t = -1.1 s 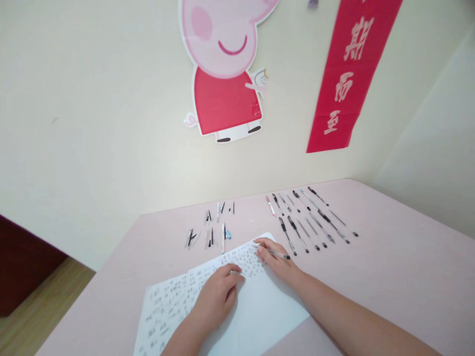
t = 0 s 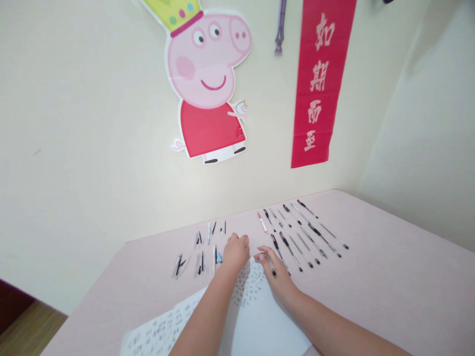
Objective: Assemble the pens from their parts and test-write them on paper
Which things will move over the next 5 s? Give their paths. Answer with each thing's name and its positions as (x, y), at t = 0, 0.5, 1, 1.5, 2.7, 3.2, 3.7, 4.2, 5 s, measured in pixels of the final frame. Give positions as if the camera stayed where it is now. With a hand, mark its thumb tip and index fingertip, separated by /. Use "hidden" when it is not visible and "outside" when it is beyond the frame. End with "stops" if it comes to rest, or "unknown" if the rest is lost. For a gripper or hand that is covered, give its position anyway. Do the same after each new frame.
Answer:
clear pen with black end: (269, 263) (270, 263) (268, 261) (267, 261) (265, 259) (265, 259) (263, 258) (250, 250) (253, 227)
clear pen cap: (243, 244) (244, 249) (245, 254) (245, 255) (248, 258) (247, 257) (246, 257) (238, 247) (251, 220)
left hand: (246, 245)/(247, 239) (238, 245)/(241, 242) (239, 256)/(245, 253) (241, 260)/(247, 255) (245, 259)/(249, 262) (245, 258)/(249, 263) (243, 259)/(247, 261) (237, 257)/(238, 247) (243, 261)/(247, 253)
right hand: (261, 256)/(258, 251) (260, 257)/(257, 252) (263, 255)/(256, 253) (261, 258)/(258, 256) (257, 257)/(258, 262) (257, 256)/(258, 262) (257, 256)/(257, 259) (264, 253)/(258, 253) (255, 232)/(254, 233)

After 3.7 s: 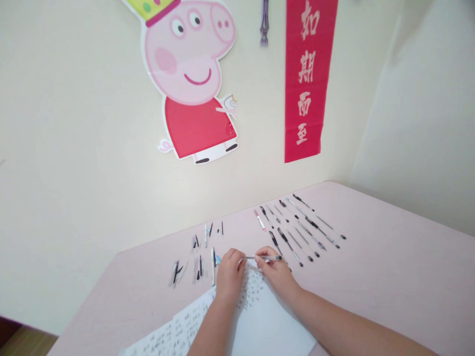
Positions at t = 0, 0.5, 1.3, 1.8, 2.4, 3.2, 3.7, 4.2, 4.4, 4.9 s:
clear pen with black end: (263, 258) (249, 251) (251, 226) stops
clear pen cap: (246, 258) (236, 249) (248, 219) stops
white pen barrel: (213, 265) (213, 265) (213, 265) (213, 265) (213, 265) (213, 265) hidden hidden hidden (213, 251)
left hand: (242, 261)/(247, 262) (236, 258)/(237, 248) (243, 262)/(247, 254) (243, 261)/(246, 253) (243, 264)/(247, 259) (242, 264)/(247, 265) (209, 263)/(211, 257) (213, 268)/(213, 261) (213, 268)/(213, 260) (210, 264)/(213, 261)
right hand: (257, 256)/(257, 259) (264, 253)/(258, 253) (253, 231)/(252, 231) (257, 234)/(253, 229) (246, 263)/(241, 246) (248, 270)/(242, 250) (249, 269)/(242, 250) (249, 270)/(241, 251) stops

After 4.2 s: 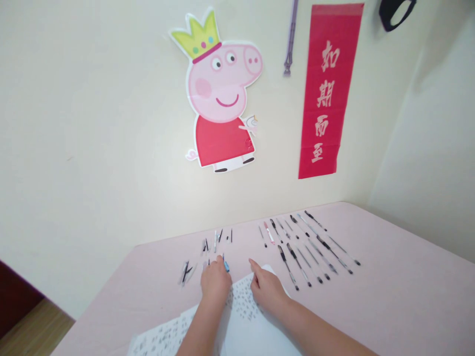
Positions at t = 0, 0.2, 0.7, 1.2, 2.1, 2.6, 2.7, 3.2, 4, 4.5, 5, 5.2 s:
white pen barrel: hidden hidden (223, 255) (247, 254) (239, 256) stops
pen cap with black clip: hidden hidden hidden (249, 254) (274, 251) (275, 250) (275, 251) (273, 250) stops
left hand: (221, 272)/(222, 265) (221, 272)/(222, 264) (219, 268)/(222, 265) (243, 266)/(246, 260) (233, 263)/(238, 260) (229, 265)/(235, 261) stops
right hand: (256, 280)/(250, 259) (256, 280)/(249, 260) (255, 281)/(248, 263) (255, 259)/(252, 258) (271, 250)/(271, 256) (273, 248)/(274, 253) stops

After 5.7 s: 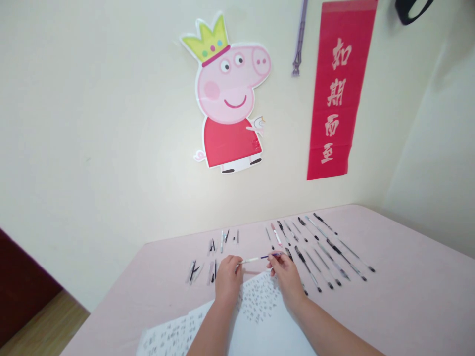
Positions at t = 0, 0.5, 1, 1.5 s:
white pen barrel: (249, 260) (252, 262) (238, 252) (229, 249)
left hand: (239, 268)/(244, 264) (245, 267)/(249, 265) (236, 260)/(237, 259) (226, 261)/(228, 260)
right hand: (269, 255)/(269, 257) (261, 262)/(257, 259) stops

